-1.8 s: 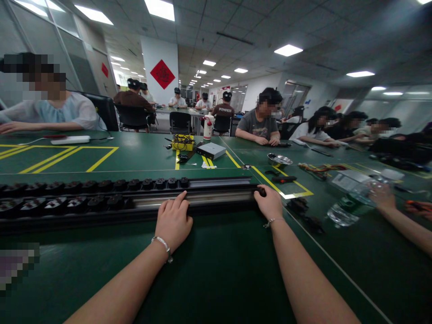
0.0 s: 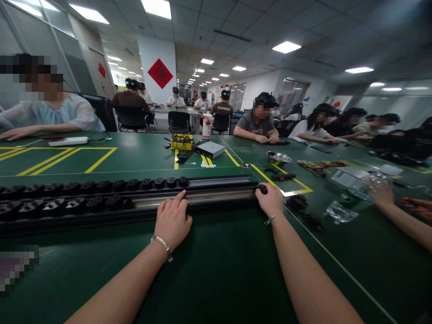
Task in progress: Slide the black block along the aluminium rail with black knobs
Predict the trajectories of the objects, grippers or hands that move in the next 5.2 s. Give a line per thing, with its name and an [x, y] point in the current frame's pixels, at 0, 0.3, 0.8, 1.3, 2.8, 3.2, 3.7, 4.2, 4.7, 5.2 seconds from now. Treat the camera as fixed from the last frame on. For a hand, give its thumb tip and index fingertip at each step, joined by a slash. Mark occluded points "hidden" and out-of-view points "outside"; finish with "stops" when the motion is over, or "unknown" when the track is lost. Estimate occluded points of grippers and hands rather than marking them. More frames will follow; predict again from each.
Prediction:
black block with round knob: [263, 189] [263, 188] [263, 188] [265, 189] [269, 188] [269, 188] [270, 189] [271, 188] [272, 188] [275, 189]
right hand: [259, 189]/[258, 186] [259, 189]/[258, 186] [260, 189]/[259, 186] [261, 189]/[261, 185] [265, 190]/[265, 184] [265, 190]/[265, 184] [265, 190]/[266, 185] [265, 190]/[266, 185] [267, 190]/[268, 185] [269, 190]/[273, 185]

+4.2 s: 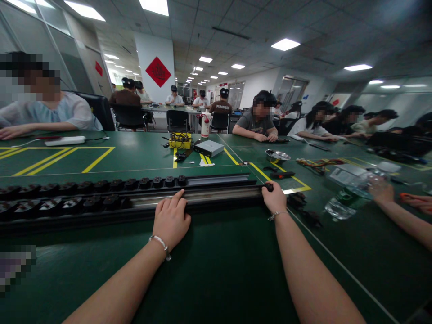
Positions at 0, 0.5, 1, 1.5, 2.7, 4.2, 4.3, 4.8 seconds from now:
black block with round knob: [269, 186] [271, 186] [274, 187] [274, 187] [280, 188] [307, 223] [306, 221] hidden
left hand: [184, 213]/[187, 206] [184, 213]/[187, 206] [184, 213]/[188, 206] [184, 212]/[188, 206] [184, 213]/[188, 206] [185, 212]/[190, 203] [186, 211]/[190, 203] [116, 220]/[111, 195]
right hand: [264, 188]/[265, 184] [266, 188]/[267, 183] [268, 188]/[271, 183] [269, 188]/[272, 183] [274, 188]/[276, 183] [303, 227]/[308, 220] [304, 225]/[311, 217] [159, 204]/[162, 185]

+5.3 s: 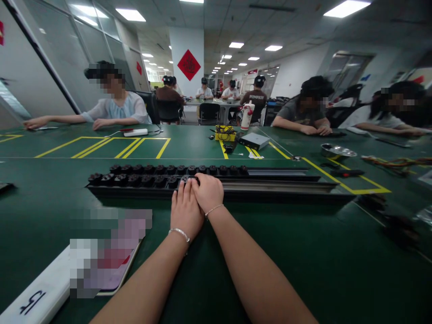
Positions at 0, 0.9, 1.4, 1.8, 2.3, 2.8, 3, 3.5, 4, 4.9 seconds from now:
black block with round knob: [196, 182] [197, 182] [198, 182] [198, 182] [199, 181] [200, 181] [201, 182] [201, 182] [203, 182] [205, 182]
left hand: [200, 204]/[194, 182] [194, 194]/[191, 182] [197, 194]/[191, 179] [197, 195]/[192, 181] [197, 195]/[193, 184] [197, 196]/[193, 185] [196, 196]/[194, 185] [194, 199]/[195, 188] [194, 200]/[195, 188] [199, 200]/[201, 188]
right hand: [194, 180]/[194, 178] [194, 182]/[195, 173] [195, 182]/[199, 179] [195, 182]/[199, 182] [196, 182]/[201, 180] [197, 183]/[200, 181] [197, 182]/[200, 181] [198, 183]/[203, 175] [199, 183]/[203, 176] [202, 183]/[204, 179]

